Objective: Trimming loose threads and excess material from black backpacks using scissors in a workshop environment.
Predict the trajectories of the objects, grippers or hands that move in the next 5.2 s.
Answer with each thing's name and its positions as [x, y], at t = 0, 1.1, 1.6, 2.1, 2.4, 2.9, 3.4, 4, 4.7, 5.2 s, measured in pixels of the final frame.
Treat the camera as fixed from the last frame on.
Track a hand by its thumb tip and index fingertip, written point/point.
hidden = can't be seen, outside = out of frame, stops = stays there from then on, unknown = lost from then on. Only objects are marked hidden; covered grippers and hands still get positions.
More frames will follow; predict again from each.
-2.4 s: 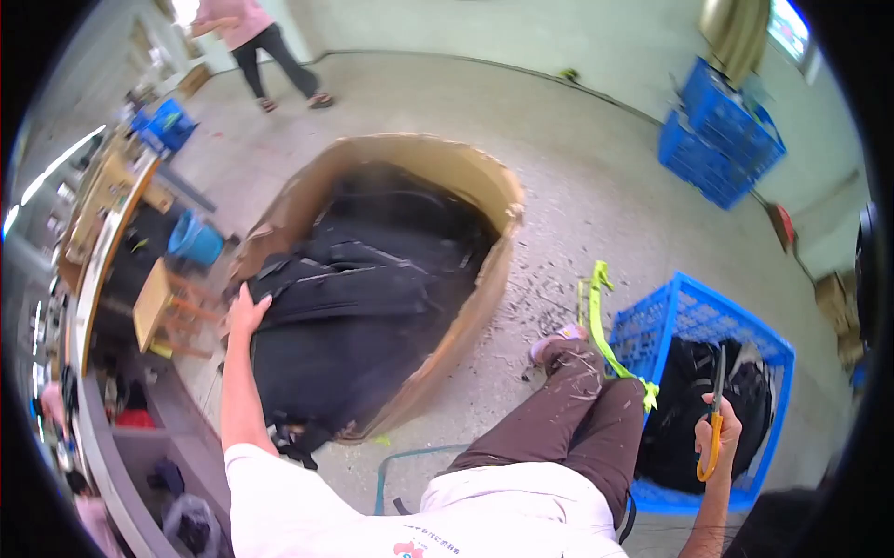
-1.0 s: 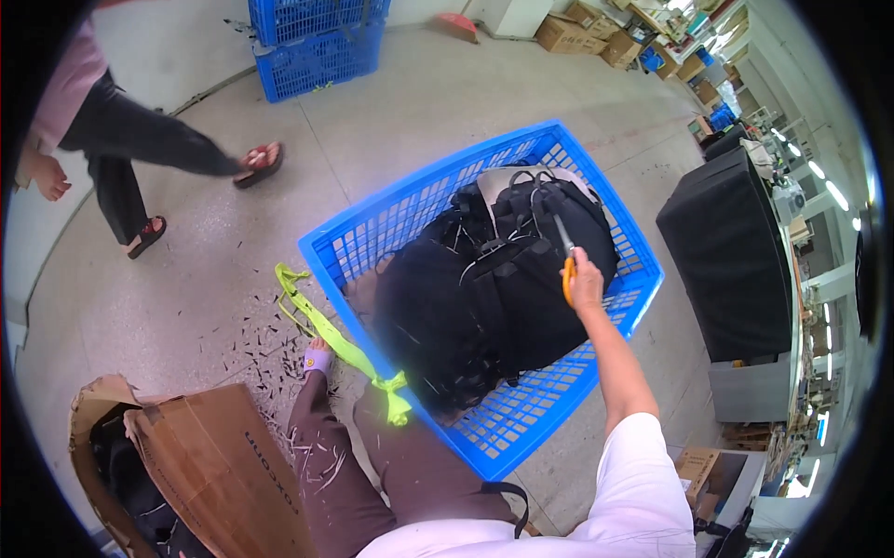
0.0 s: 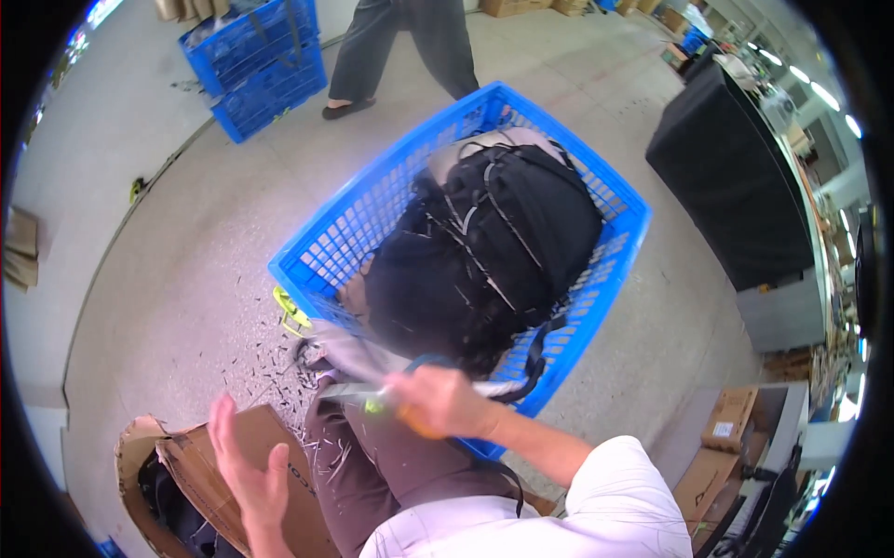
orange-handled scissors: [391, 405] [482, 477] [494, 503] [488, 510] [487, 508] [481, 509] [473, 506] [468, 492] [461, 478] [458, 481]
black backpack panel with straps: [405, 388] [335, 505] [339, 503] [338, 503] [336, 507] [336, 508] [337, 509] [333, 506] [328, 500] [338, 494]
left hand: [286, 444]/[227, 403] [199, 476]/[202, 482] [191, 473]/[189, 471] [192, 476]/[181, 467] [189, 477]/[187, 474] [193, 482]/[190, 477] [200, 480]/[200, 482] [203, 474]/[207, 478] [228, 454]/[230, 454] [229, 458]/[231, 459]
right hand: [402, 405]/[392, 378] [471, 521]/[461, 458] [500, 548]/[479, 490] outside/[471, 497] [493, 548]/[467, 498] [487, 552]/[468, 500] [476, 544]/[467, 499] [478, 533]/[452, 481] [462, 513]/[447, 479] [459, 518]/[449, 469]

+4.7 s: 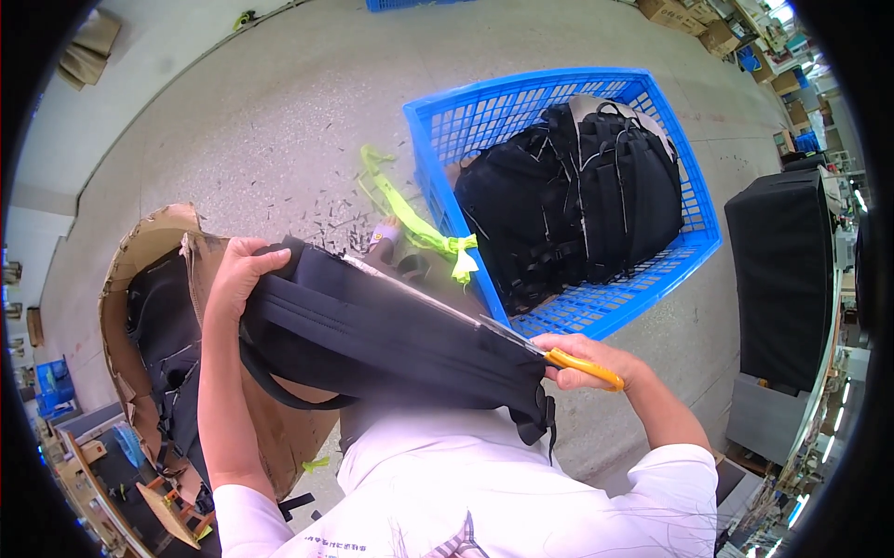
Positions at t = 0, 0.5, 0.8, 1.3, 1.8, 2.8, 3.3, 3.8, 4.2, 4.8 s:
orange-handled scissors: [549, 354] [541, 359] [536, 364] [531, 366] [528, 373] [510, 368] [498, 361] [485, 355] [474, 351] [456, 339]
black backpack panel with straps: [391, 339] [391, 342] [388, 347] [384, 359] [384, 367] [381, 372] [377, 372] [370, 370] [366, 372] [355, 371]
left hand: [288, 255]/[287, 258] [288, 259]/[289, 262] [282, 268]/[279, 275] [267, 283]/[261, 295] [270, 290]/[263, 304] [266, 300]/[263, 313] [265, 304]/[264, 315] stops
right hand: [545, 388]/[523, 357] [529, 398]/[531, 347] [526, 404]/[531, 360] [522, 418]/[521, 354] [521, 432]/[525, 366] [501, 419]/[509, 361] [489, 413]/[498, 354] [476, 405]/[485, 346] [465, 397]/[475, 344] [445, 379]/[459, 326]

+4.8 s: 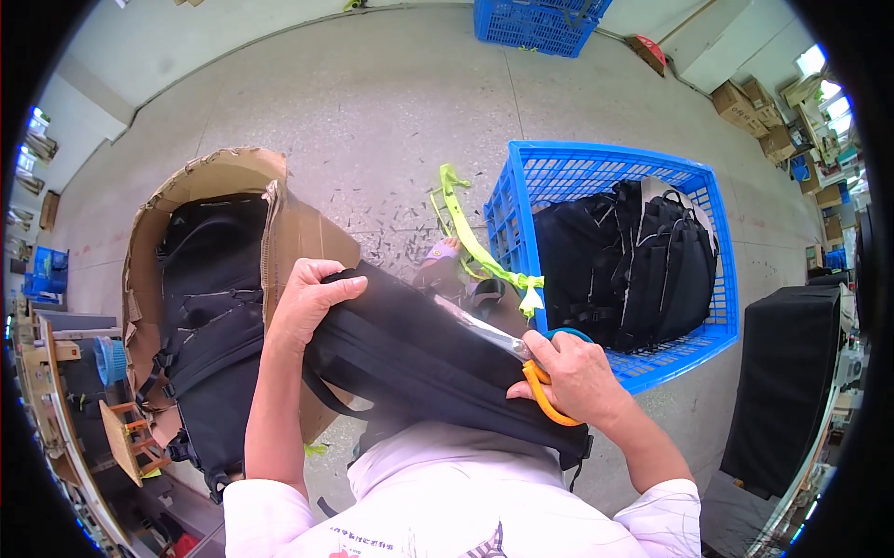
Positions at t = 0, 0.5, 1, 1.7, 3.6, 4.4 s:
orange-handled scissors: [529, 360] [534, 357] [525, 348] [514, 343] [523, 317] [539, 335]
black backpack panel with straps: [433, 365] [428, 363] [419, 365] [417, 367] [389, 356] [396, 352]
left hand: [364, 283]/[362, 287] [371, 285]/[366, 289] [374, 285]/[368, 292] [375, 287]/[367, 297] [334, 220]/[329, 227] [332, 222]/[326, 229]
right hand: [509, 393]/[534, 349] [515, 386]/[535, 349] [508, 380]/[527, 337] [498, 376]/[517, 333] [499, 369]/[480, 313] [507, 383]/[521, 309]

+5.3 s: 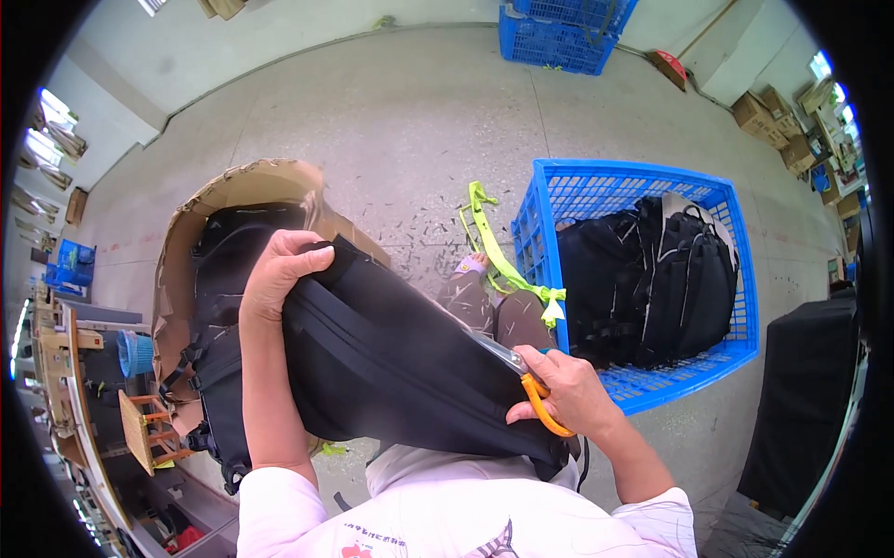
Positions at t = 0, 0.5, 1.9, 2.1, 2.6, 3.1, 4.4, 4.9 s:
orange-handled scissors: [525, 372] [549, 334] [510, 315] [511, 305] [528, 310] [504, 271] [618, 323] [618, 325]
black backpack panel with straps: [412, 365] [408, 374] [408, 389] [415, 390] [425, 396] [426, 389] [468, 354] [468, 356]
left hand: [332, 253]/[333, 255] [362, 261]/[361, 258] [399, 300]/[395, 204] [411, 309]/[413, 202] [425, 320]/[430, 199] [421, 266]/[403, 176] [463, 315]/[485, 286] [466, 323]/[487, 291]
right hand: [506, 423]/[520, 355] [522, 400]/[539, 307] [484, 363]/[493, 294] [493, 357]/[495, 281] [504, 367]/[501, 295] [476, 339]/[460, 256] [590, 386]/[611, 302] [596, 367]/[614, 315]

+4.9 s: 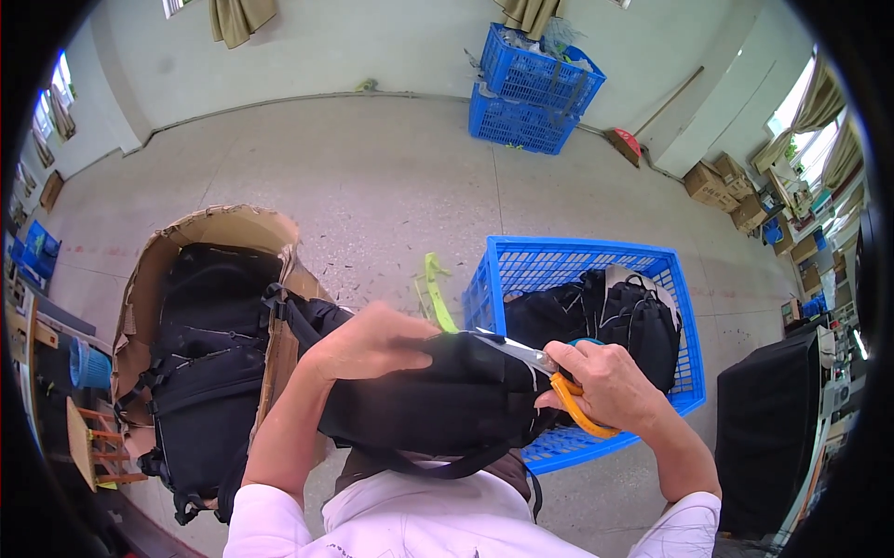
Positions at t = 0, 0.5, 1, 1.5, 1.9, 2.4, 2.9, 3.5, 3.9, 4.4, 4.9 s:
orange-handled scissors: [553, 371] [548, 378] [540, 383] [550, 344] [534, 354] [560, 389] [562, 385] [576, 370] [552, 368] [547, 375] [547, 380]
black backpack panel with straps: [426, 396] [426, 400] [426, 403] [428, 402] [420, 405] [425, 408] [428, 409] [424, 405] [422, 410] stops
left hand: [424, 368]/[443, 343] [429, 381]/[446, 357] [432, 388]/[448, 365] [436, 380]/[447, 358] [387, 375]/[392, 340] [366, 384]/[366, 357] [363, 385]/[365, 360] [370, 383]/[368, 358] [371, 392]/[370, 370] unknown
right hand: [535, 405]/[550, 363] [531, 413]/[545, 368] [526, 419]/[541, 375] [527, 388]/[526, 337] [509, 391]/[507, 350] [546, 440]/[547, 376] [552, 425]/[554, 376] [555, 409]/[557, 355] [547, 413]/[543, 355] [547, 416]/[537, 366] [545, 414]/[544, 374]

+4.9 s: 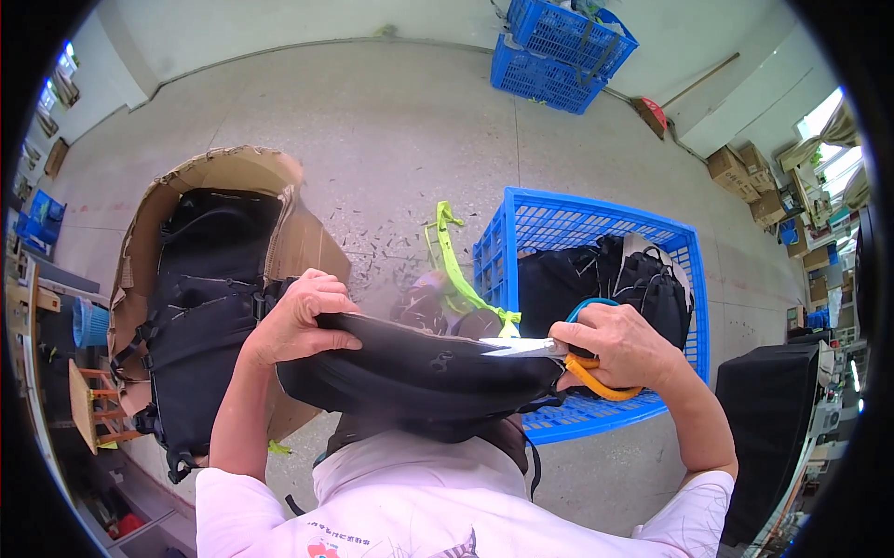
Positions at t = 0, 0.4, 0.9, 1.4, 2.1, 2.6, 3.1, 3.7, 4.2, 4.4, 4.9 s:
orange-handled scissors: [563, 350] [564, 353] [545, 345] [544, 351] [528, 353] [516, 359] [513, 347] [523, 356] [472, 353] [463, 355] [447, 352]
black backpack panel with straps: [419, 375] [417, 376] [412, 377] [408, 378] [401, 382] [396, 386] [394, 382] [392, 384] [379, 389] [373, 390] [364, 392]
left hand: [359, 353]/[356, 327] [360, 354]/[358, 330] [362, 358]/[362, 334] [366, 362]/[365, 335] [364, 362]/[363, 340] [375, 368]/[371, 343] [375, 365]/[375, 340] [325, 351]/[314, 319] [323, 363]/[303, 333] [319, 366]/[299, 339] [319, 370]/[300, 341]
right hand: [557, 388]/[561, 343] [556, 383]/[564, 346] [540, 390]/[541, 335] [538, 387]/[544, 344] [522, 394]/[530, 347] [510, 397]/[525, 354] [504, 383]/[505, 338] [514, 398]/[510, 347] [466, 409]/[467, 341] [456, 402]/[462, 347] [439, 388]/[452, 348]

